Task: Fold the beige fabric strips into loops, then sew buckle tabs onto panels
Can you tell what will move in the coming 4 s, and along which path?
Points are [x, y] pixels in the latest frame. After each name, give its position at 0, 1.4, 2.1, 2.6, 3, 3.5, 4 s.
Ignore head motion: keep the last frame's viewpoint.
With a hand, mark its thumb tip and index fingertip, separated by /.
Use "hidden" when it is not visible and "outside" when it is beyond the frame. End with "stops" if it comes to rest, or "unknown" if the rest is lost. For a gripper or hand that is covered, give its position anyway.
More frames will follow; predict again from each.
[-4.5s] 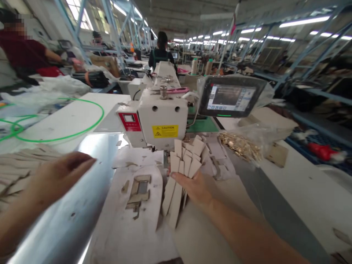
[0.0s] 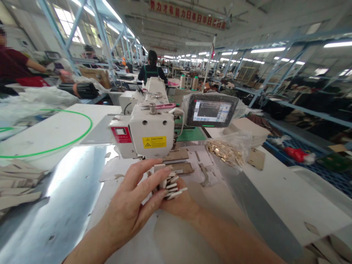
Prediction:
bundle of beige fabric strips: [167, 183] [168, 181] [168, 181] [167, 180] [164, 181] [164, 180] [159, 184]
left hand: [155, 186]/[168, 168] [160, 184]/[161, 157] [162, 180]/[163, 162] [163, 180]/[160, 163] [151, 176]/[151, 172] [151, 168]/[148, 166] [147, 163]/[146, 160]
right hand: [151, 201]/[156, 182] [152, 197]/[154, 175] [154, 199]/[156, 179] [154, 198]/[156, 172] [153, 198]/[157, 175] [161, 185]/[156, 170] [158, 196]/[157, 185]

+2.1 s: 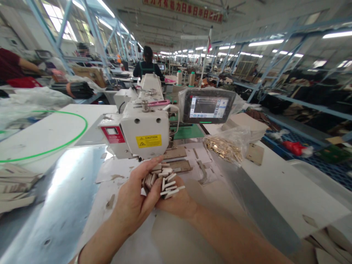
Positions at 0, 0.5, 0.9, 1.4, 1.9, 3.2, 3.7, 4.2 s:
bundle of beige fabric strips: [163, 180] [163, 180] [159, 180] [160, 180] [155, 184] [159, 192] [154, 198] [154, 188]
left hand: [157, 180]/[156, 161] [158, 180]/[154, 163] [146, 176]/[146, 172] [145, 168]/[143, 166] [140, 163]/[139, 160] [159, 187]/[166, 180] [151, 180]/[154, 180] [154, 174]/[151, 171]
right hand: [150, 199]/[151, 179] [150, 198]/[152, 172] [148, 199]/[152, 175] [157, 185]/[151, 170] [154, 196]/[152, 185] [152, 204]/[146, 191] unknown

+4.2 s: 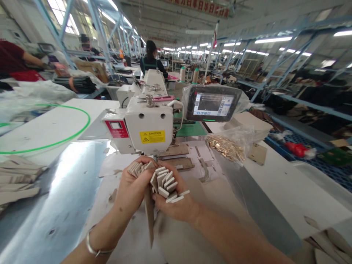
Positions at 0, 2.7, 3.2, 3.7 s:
bundle of beige fabric strips: [157, 183] [117, 188] [113, 188] [168, 193]

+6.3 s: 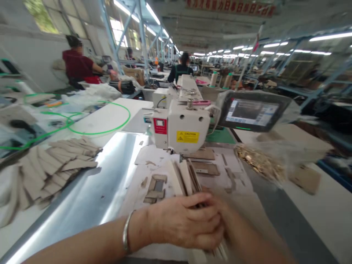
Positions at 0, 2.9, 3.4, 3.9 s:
bundle of beige fabric strips: [190, 192] hidden [65, 159] [65, 159]
right hand: [185, 181]/[191, 183] [175, 202]/[175, 178] [175, 204]/[174, 180] [175, 203]/[173, 181]

